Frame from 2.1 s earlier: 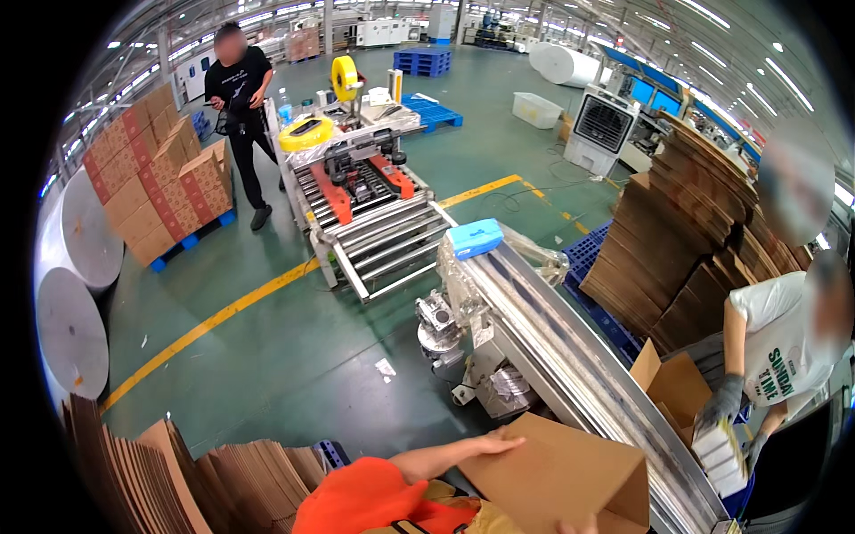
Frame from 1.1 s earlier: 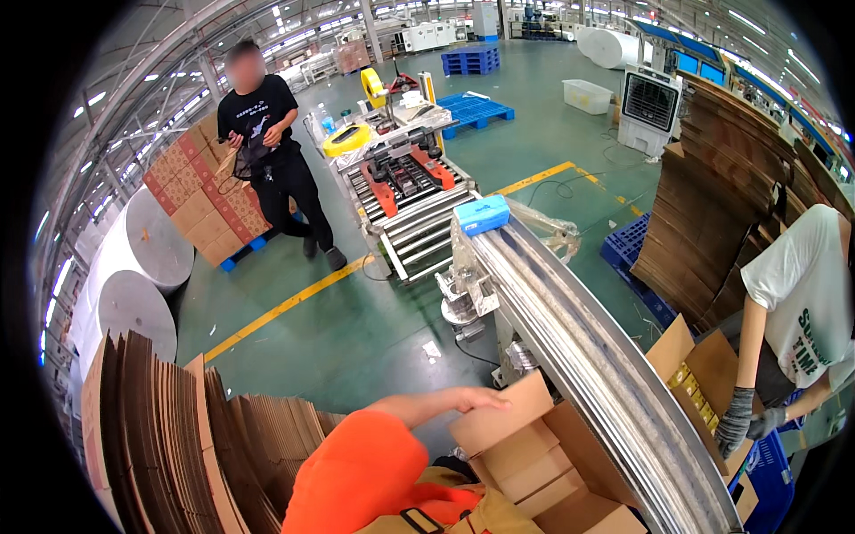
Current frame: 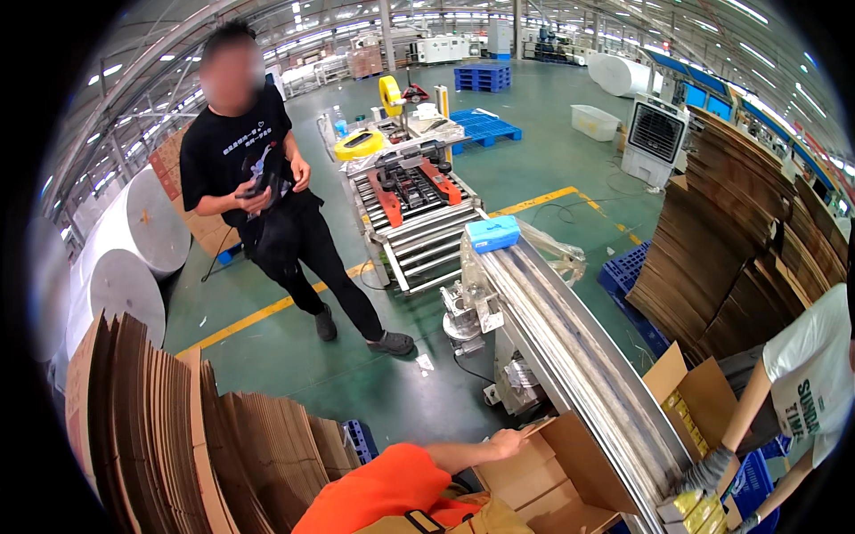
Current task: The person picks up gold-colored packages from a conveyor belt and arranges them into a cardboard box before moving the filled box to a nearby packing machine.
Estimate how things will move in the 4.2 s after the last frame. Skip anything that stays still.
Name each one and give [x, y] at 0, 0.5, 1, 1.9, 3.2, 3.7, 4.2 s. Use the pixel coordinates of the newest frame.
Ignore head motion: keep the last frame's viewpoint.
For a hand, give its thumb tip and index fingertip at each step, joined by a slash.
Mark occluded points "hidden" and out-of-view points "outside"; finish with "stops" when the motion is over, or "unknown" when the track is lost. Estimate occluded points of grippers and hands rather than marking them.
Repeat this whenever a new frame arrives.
right hand: [580, 529]/[598, 530] [577, 524]/[582, 526] [589, 525]/[602, 525] [591, 528]/[591, 529] [590, 530]/[600, 530] [580, 522]/[580, 529] [576, 523]/[573, 530]

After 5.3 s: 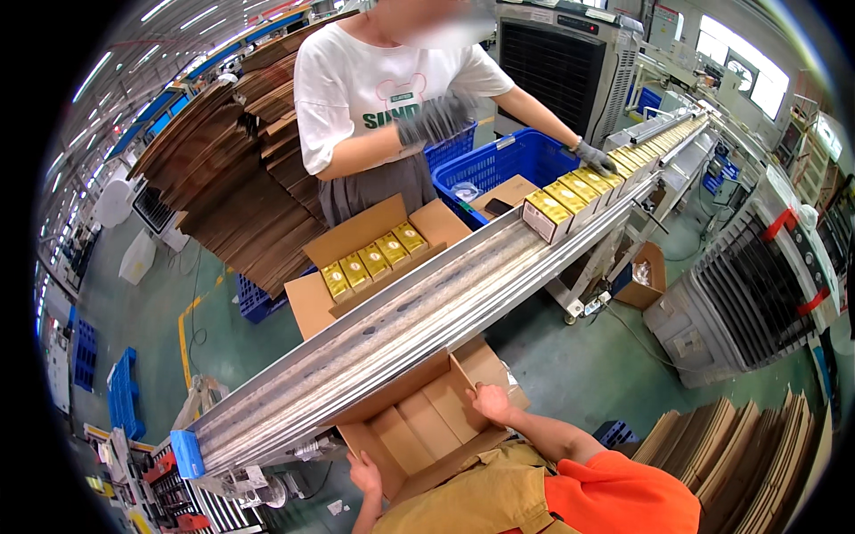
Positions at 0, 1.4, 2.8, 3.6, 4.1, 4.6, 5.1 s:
brown cardboard box: [421, 425] [424, 399] [402, 435] [411, 438] [433, 431] stops
row of gold packages: hidden hidden [563, 191] [551, 213] [499, 246] [379, 326] [443, 445]
left hand: [363, 453]/[353, 452] [369, 439]/[361, 441] [355, 480]/[344, 484] [349, 482]/[337, 484] [428, 328]/[419, 326] [347, 353]/[325, 346] [427, 466]/[394, 468]
right hand: [469, 391]/[480, 394] [473, 380]/[480, 367] [459, 417]/[476, 410] [579, 187]/[596, 182] [533, 218]/[556, 203] [417, 307]/[439, 280] [471, 431]/[490, 408]

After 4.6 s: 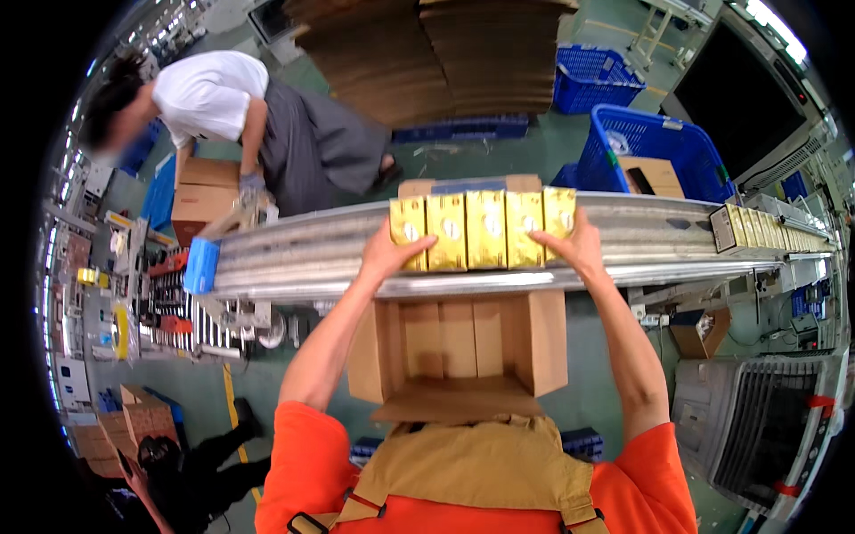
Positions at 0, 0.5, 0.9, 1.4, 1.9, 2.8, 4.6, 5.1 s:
row of gold packages: [485, 231] [466, 378] [459, 371] [461, 361] [454, 368] stops
row of gold packages: [745, 228] [745, 228] [745, 228] [745, 228] [688, 241] [480, 347] [449, 330] [449, 330]
left hand: [432, 240]/[409, 218] [436, 385]/[401, 367] [422, 386]/[413, 381] [465, 364]/[458, 355] [516, 299]/[515, 297] [423, 367]/[381, 333] [506, 340]/[504, 312] [526, 334]/[513, 319]
right hand: [535, 234]/[568, 218] [498, 377]/[527, 364] [482, 380]/[485, 370] [674, 270]/[683, 265] [732, 221]/[745, 227] [519, 369]/[566, 333] unknown

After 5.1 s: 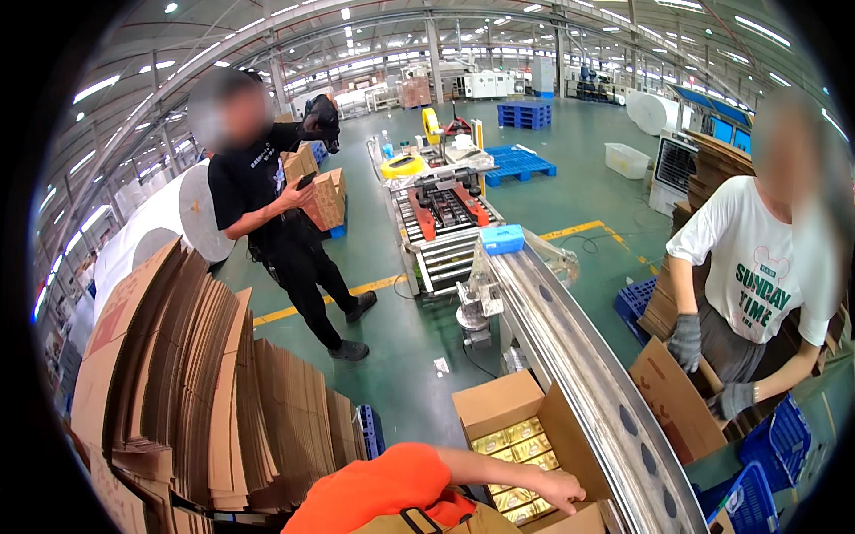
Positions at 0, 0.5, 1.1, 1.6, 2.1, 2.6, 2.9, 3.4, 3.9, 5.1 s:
row of gold packages: hidden outside [654, 471] [657, 482] [633, 448] [500, 486] [504, 487] [506, 479] stops
left hand: [569, 514]/[574, 501] [593, 487]/[598, 487] [628, 437]/[626, 419] [635, 445]/[630, 424] [602, 418]/[607, 386] [501, 471]/[503, 445] [499, 473]/[491, 456] [496, 480]/[506, 474] [576, 512]/[584, 503] [642, 449]/[644, 428]

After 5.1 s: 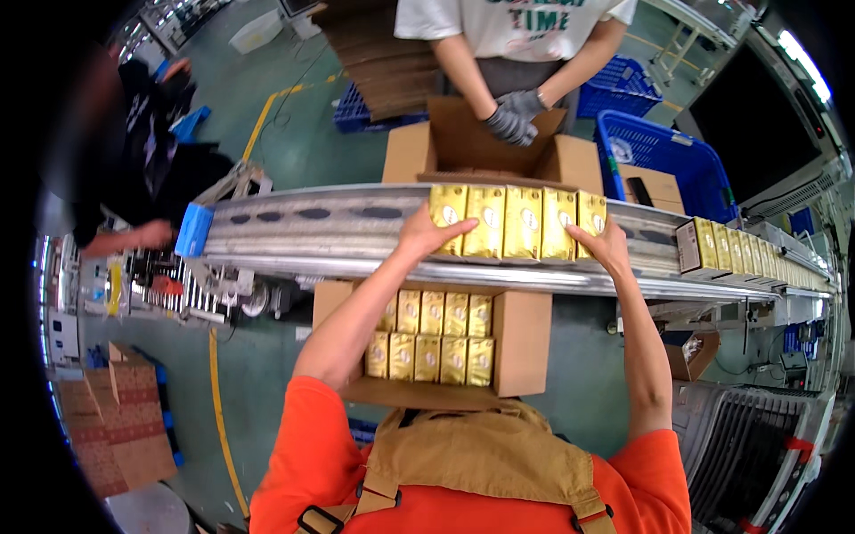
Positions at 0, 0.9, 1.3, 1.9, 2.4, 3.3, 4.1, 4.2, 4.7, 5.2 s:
row of gold packages: [521, 223] [438, 318] [431, 313] [429, 314] [429, 314] [429, 314] [429, 314] [429, 314] [429, 314] hidden
row of gold packages: [719, 250] [719, 250] [719, 250] [662, 238] [536, 227] [424, 368] stops
row of gold packages: hidden hidden hidden [723, 246] [723, 246] [723, 246] [667, 241] [659, 241] [534, 230] [433, 325]
left hand: [476, 225]/[456, 203] [412, 342]/[395, 309] [416, 344]/[408, 315] [489, 306]/[485, 301] [486, 228]/[451, 208] [392, 380]/[379, 362] [504, 311]/[497, 305] [512, 294]/[505, 290] [496, 234]/[465, 207] [389, 335]/[353, 304]
right hand: [570, 229]/[593, 218] [456, 349]/[469, 311] [480, 342]/[486, 320] [700, 242]/[714, 248] [582, 235]/[610, 223] [439, 372]/[442, 335] [715, 242]/[731, 254] [708, 239]/[725, 250] [587, 239]/[612, 228] [474, 338]/[509, 318]

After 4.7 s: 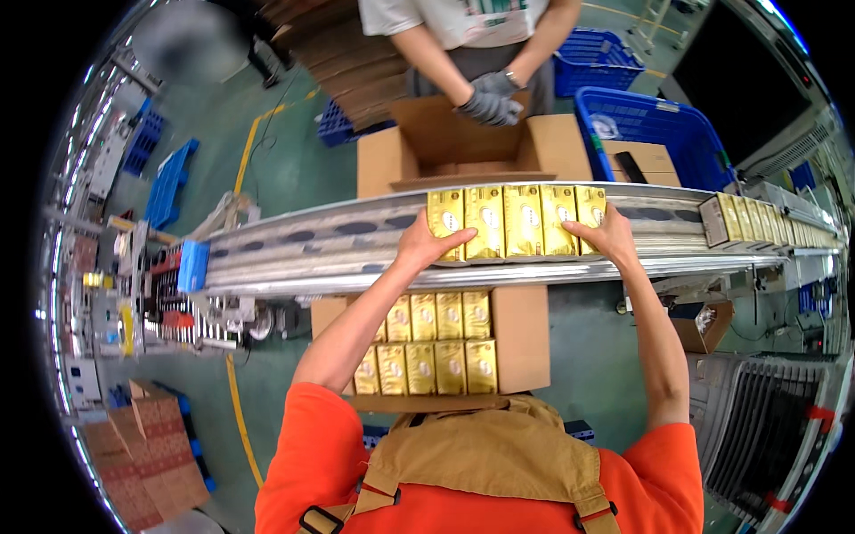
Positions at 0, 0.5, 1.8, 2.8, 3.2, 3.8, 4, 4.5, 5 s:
brown cardboard box: [430, 347] [430, 347] [425, 341] [434, 362] [287, 413] [210, 342] [215, 310] [185, 282] [168, 286]
row of gold packages: [521, 222] [431, 328] [417, 312] hidden hidden hidden hidden hidden hidden
left hand: [475, 233]/[444, 209] [386, 343]/[350, 317] [390, 362]/[362, 337] [355, 379]/[373, 384] [246, 452]/[265, 450] [177, 359]/[193, 362] [184, 310]/[198, 313] [172, 285]/[172, 273] [178, 295]/[174, 287]
right hand: [571, 226]/[599, 211] [470, 338]/[504, 314] [468, 335]/[459, 317] [494, 314]/[505, 307] [280, 359]/[295, 341] [208, 299]/[224, 283] [216, 284]/[236, 274] [194, 276]/[205, 266] [180, 294]/[186, 294]

